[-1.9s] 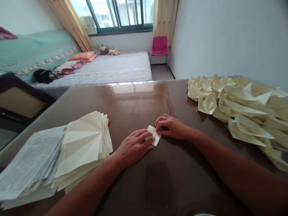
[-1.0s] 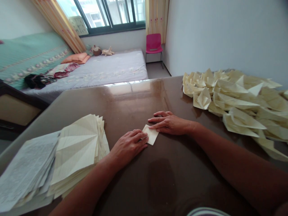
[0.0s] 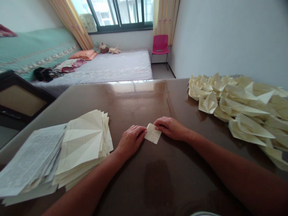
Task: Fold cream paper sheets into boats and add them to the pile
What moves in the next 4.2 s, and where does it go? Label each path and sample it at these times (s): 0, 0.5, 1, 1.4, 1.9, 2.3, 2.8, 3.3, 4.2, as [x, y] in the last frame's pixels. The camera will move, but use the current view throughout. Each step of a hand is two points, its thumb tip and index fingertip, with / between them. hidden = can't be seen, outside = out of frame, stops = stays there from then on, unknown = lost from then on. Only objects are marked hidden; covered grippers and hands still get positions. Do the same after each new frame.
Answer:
cream folded paper boat: [153, 134] [153, 134] [152, 134] [153, 134] [153, 134] [154, 138] [151, 127] [151, 133] [149, 130]
left hand: [146, 132]/[147, 132] [145, 133]/[149, 130] [143, 141]/[149, 132] [142, 142]/[146, 135] [143, 140]/[145, 136] [145, 141]/[146, 142] [144, 131]/[145, 131] [146, 138]/[148, 137] [144, 130]/[146, 126]
right hand: [156, 128]/[155, 129] [155, 128]/[152, 127] [161, 135]/[154, 129] [165, 138]/[157, 133] [163, 135]/[162, 136] [156, 133]/[159, 132] [152, 134]/[153, 123] [159, 133]/[156, 131] [154, 128]/[154, 128]

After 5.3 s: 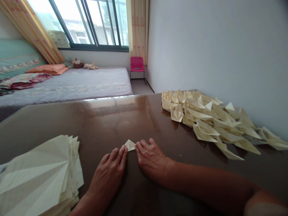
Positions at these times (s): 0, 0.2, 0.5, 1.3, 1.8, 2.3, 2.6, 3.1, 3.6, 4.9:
cream folded paper boat: [130, 146] [131, 146] [130, 146] [129, 149] [129, 151] [130, 149] [129, 149] [128, 154] [128, 152] [135, 163]
left hand: [117, 162]/[129, 150] [116, 163]/[127, 152] [118, 163]/[125, 152] [122, 154]/[123, 151] [123, 154]/[124, 153] [122, 155]/[126, 154] [122, 153]/[125, 144] [125, 158]/[131, 145] [126, 156]/[131, 142] [140, 171]/[142, 153]
right hand: [139, 157]/[137, 154] [143, 158]/[142, 158] [142, 159]/[141, 159] [133, 155]/[129, 144] [134, 148]/[132, 148] [131, 161]/[128, 131] [131, 146]/[129, 144] [130, 148]/[130, 145] [130, 148]/[130, 144] [134, 167]/[135, 154]

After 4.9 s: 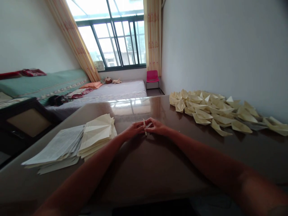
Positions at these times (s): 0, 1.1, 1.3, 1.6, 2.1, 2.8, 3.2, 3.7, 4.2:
cream folded paper boat: [145, 127] [147, 131] [147, 131] [148, 132] [148, 131] [149, 131] [149, 131] [149, 132] [146, 128]
left hand: [147, 126]/[150, 124] [146, 130]/[148, 125] [144, 131]/[145, 127] [145, 131]/[147, 131] [148, 132]/[146, 135] [145, 139]/[150, 133] [146, 139]/[149, 135] [147, 137]/[150, 136] [143, 127]/[145, 127]
right hand: [145, 129]/[146, 125] [148, 129]/[147, 127] [149, 128]/[148, 126] [151, 131]/[150, 130] [149, 133]/[150, 131] [152, 131]/[145, 131] [151, 131]/[146, 129] [150, 132]/[150, 127] [147, 127]/[146, 126]

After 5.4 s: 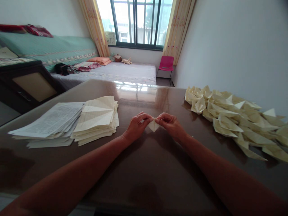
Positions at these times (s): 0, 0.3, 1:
cream folded paper boat: [153, 125] [154, 118] [157, 117]
left hand: [153, 119]/[152, 122] [147, 113]/[146, 115] [154, 121]/[152, 114]
right hand: [156, 120]/[159, 123] [161, 114]/[163, 116] [164, 113]/[167, 113]

